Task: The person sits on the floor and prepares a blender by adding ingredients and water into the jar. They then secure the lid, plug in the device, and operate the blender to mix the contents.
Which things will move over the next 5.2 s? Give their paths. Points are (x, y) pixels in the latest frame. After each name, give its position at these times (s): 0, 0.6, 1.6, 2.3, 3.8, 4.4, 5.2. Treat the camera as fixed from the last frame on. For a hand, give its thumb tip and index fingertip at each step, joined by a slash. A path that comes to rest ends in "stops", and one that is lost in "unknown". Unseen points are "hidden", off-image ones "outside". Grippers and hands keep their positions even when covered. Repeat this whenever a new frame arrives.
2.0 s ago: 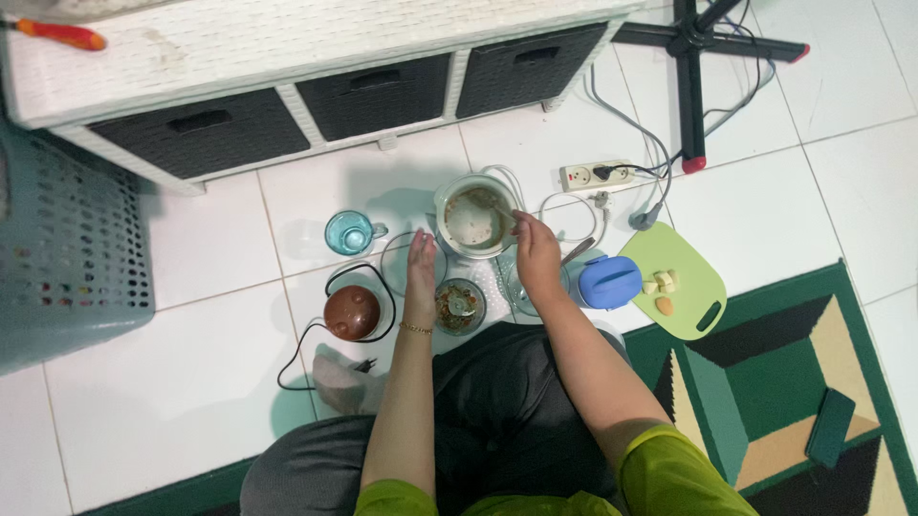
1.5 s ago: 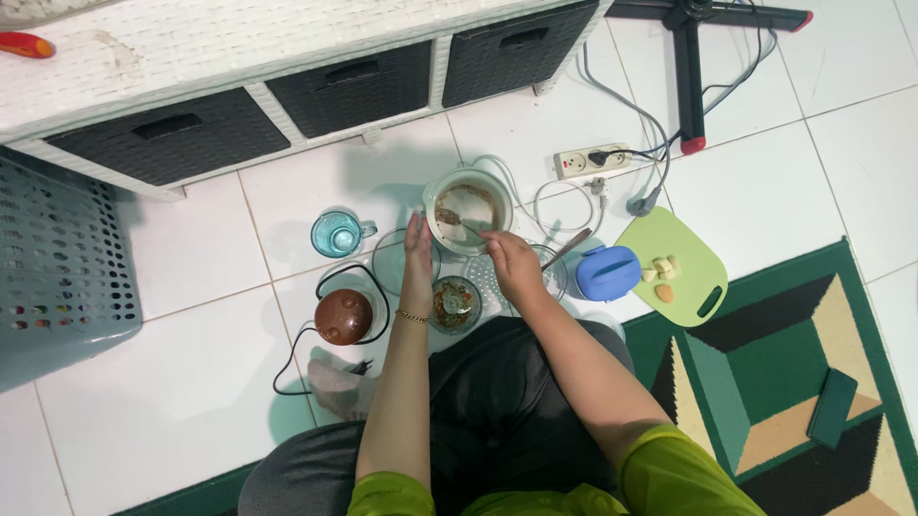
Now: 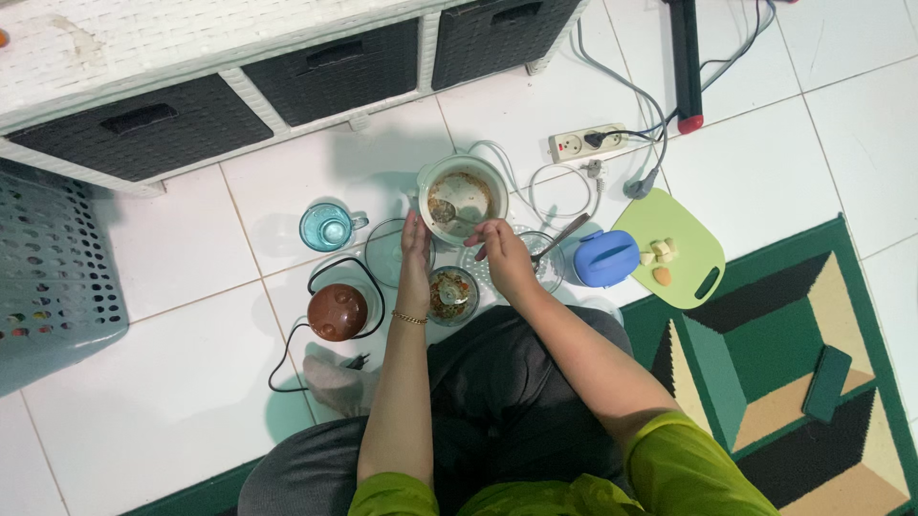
metal spoon: (460, 219) (485, 229) (480, 199) (485, 193) (460, 273) (461, 275) (484, 264)
left hand: (416, 228)/(412, 211) (422, 234)/(423, 208) (438, 240)/(430, 213) (430, 239)/(423, 211) (419, 281)/(417, 259) stops
right hand: (487, 227)/(477, 231) (491, 233)/(494, 231) (491, 222)/(483, 219) (510, 221)/(503, 208) (460, 346)/(446, 329) (452, 356)/(447, 347) (488, 330)/(481, 320)

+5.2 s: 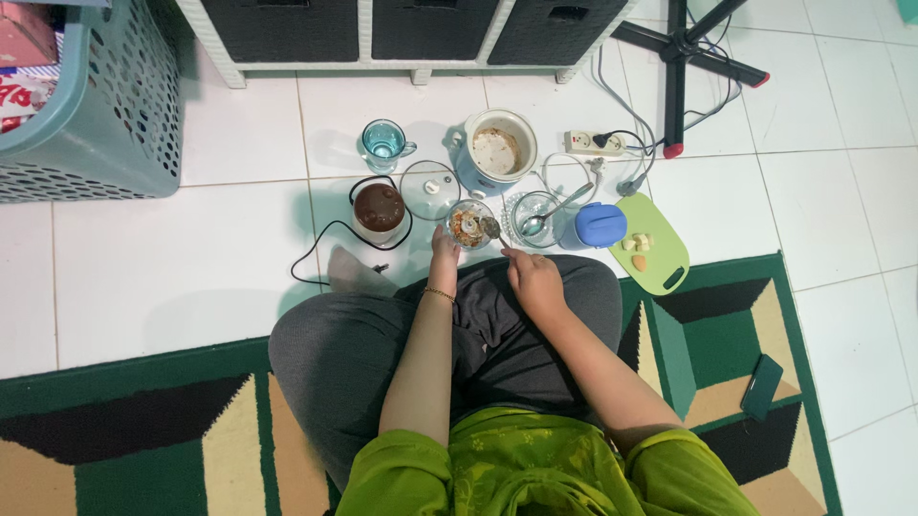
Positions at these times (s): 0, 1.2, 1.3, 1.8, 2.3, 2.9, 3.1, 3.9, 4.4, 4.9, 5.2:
metal spoon: (499, 236) (510, 166) (510, 168) (505, 161) stops
blue glass mug: (383, 142) (383, 142) (383, 142) (383, 142) (383, 142) (389, 141) (389, 143) (426, 142) (479, 197) (492, 226) (499, 229)
left hand: (443, 236)/(440, 225) (435, 193)/(437, 179) (409, 180)/(413, 166) (358, 163)/(361, 155) (343, 133)/(360, 136) (352, 131)/(366, 150) (355, 132)/(368, 151) (390, 171)/(394, 141) (441, 215)/(447, 185) (452, 242)/(460, 216) (462, 243)/(468, 218)
right hand: (511, 262)/(507, 252) (535, 172)/(533, 166) (538, 175)/(536, 172) (520, 146)/(532, 126) (429, 134)/(427, 119) (415, 160)/(413, 150) (415, 161)/(415, 157) (449, 161)/(449, 157) (502, 211)/(502, 199) (513, 239)/(512, 231) (519, 241)/(518, 233)

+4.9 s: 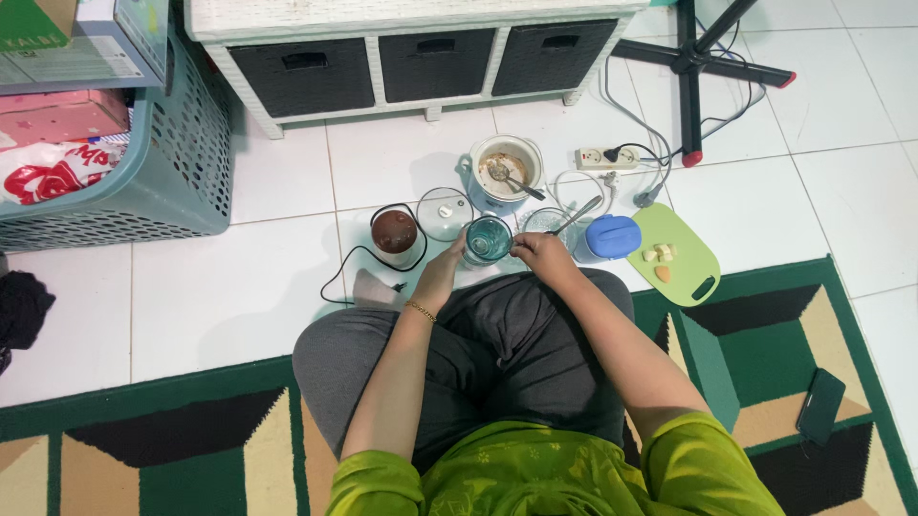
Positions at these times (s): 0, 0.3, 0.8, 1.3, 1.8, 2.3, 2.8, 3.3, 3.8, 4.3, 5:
blue glass mug: (488, 239) (495, 242) (509, 245) (514, 239) (518, 237) (521, 235) (514, 231) (509, 228) (502, 227) (495, 225) (492, 223)
left hand: (456, 258)/(463, 233) (465, 258)/(471, 235) (484, 267)/(484, 242) (497, 264)/(496, 250) (501, 262)/(496, 243) (510, 260)/(501, 243) (509, 260)/(500, 242) (510, 261)/(499, 240) (508, 256)/(497, 240) (505, 260)/(493, 238) (505, 256)/(489, 238)
right hand: (514, 252)/(513, 244) (521, 254)/(520, 246) (534, 256)/(536, 247) (541, 248)/(542, 242) (544, 248)/(544, 242) (547, 246)/(548, 244) (544, 239)/(546, 237) (538, 233)/(541, 231) (533, 230)/(536, 228) (527, 226)/(529, 222) (524, 224)/(525, 221)

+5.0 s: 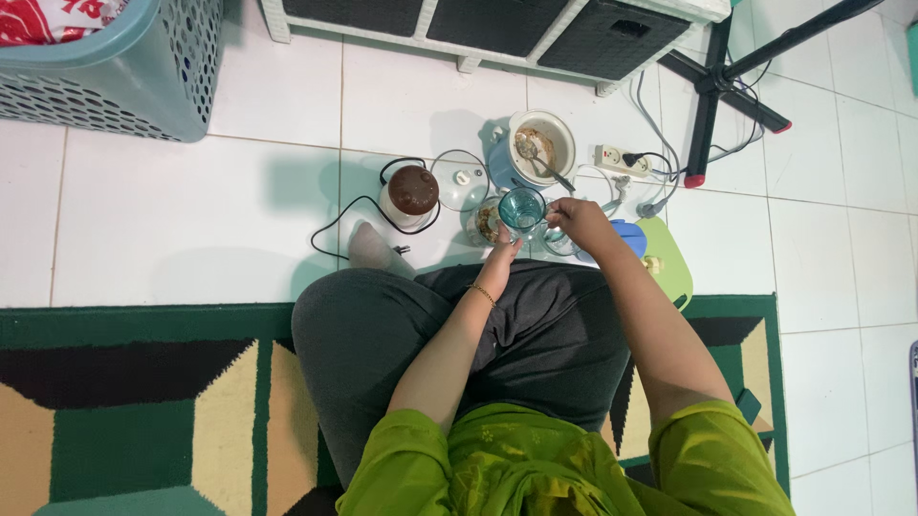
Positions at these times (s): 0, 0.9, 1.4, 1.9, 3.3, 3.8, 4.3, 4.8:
blue glass mug: (522, 209) (535, 197) (529, 202) (526, 203) (521, 205) (520, 205) (538, 201) (539, 186)
left hand: (515, 245)/(497, 222) (496, 215)/(507, 200) (495, 223)/(505, 206) (499, 216)/(504, 217) (497, 217)/(503, 224) (496, 220)/(501, 216) (497, 219)/(507, 205) (496, 218)/(506, 186)

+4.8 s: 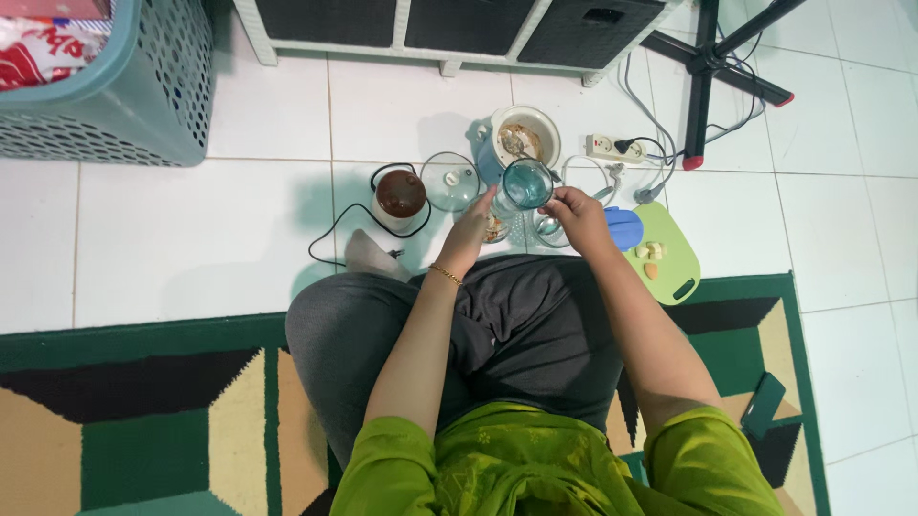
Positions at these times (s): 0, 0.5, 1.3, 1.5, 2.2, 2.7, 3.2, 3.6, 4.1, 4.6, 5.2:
blue glass mug: (525, 185) (483, 131) (413, 109) (413, 115) (482, 138) (532, 203) (540, 212) (534, 211) (521, 207) (515, 208) (513, 205)
left hand: (482, 221)/(491, 189) (422, 159)/(431, 135) (377, 137)/(369, 102) (377, 135)/(370, 100) (425, 162)/(421, 131) (504, 234)/(494, 203) (524, 261)/(509, 226) (530, 261)/(507, 225) (528, 259)/(505, 226) (527, 259)/(503, 219) (525, 257)/(502, 218)
right hand: (551, 203)/(546, 199) (515, 149)/(509, 146) (438, 124)/(436, 123) (437, 129)/(435, 128) (509, 151)/(504, 148) (558, 215)/(555, 212) (566, 223)/(564, 220) (560, 221)/(560, 216) (548, 213)/(549, 208) stops

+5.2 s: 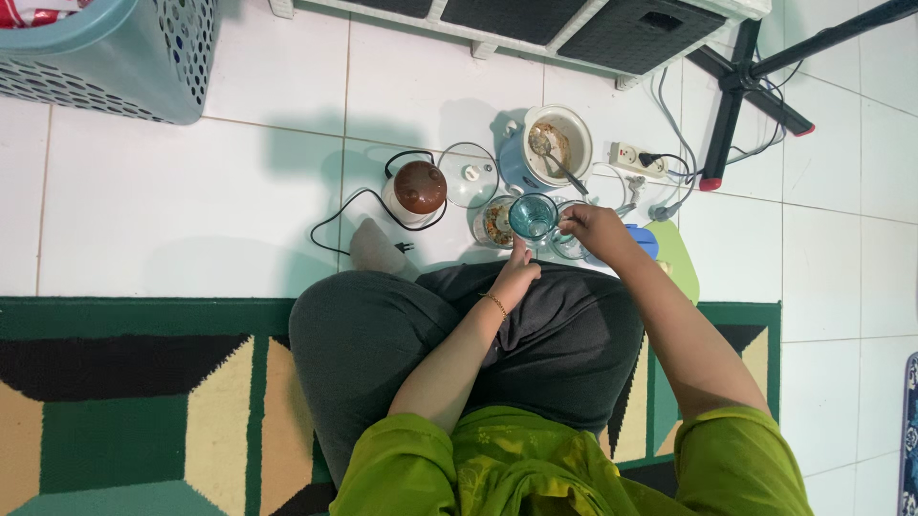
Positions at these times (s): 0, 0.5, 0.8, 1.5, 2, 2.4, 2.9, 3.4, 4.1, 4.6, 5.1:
blue glass mug: (532, 216) (529, 217) (532, 216) (575, 206) (561, 180) (482, 108) (421, 90) (417, 96) stops
left hand: (535, 271)/(515, 224) (533, 270)/(513, 223) (533, 269)/(513, 223) (514, 236)/(515, 201) (486, 219)/(492, 169) (351, 171)/(340, 127) (320, 157)/(321, 127) (323, 160)/(325, 127) (359, 155)/(355, 128) (400, 167)/(414, 151) (409, 175)/(440, 157)
right hand: (563, 226)/(563, 221) (560, 225)/(559, 220) (563, 225)/(563, 219) (593, 226)/(590, 223) (582, 200)/(577, 196) (505, 134)/(502, 135) (445, 114)/(442, 114) (441, 118)/(438, 116) (508, 159)/(508, 147) (621, 229)/(607, 212) (623, 235)/(610, 217)

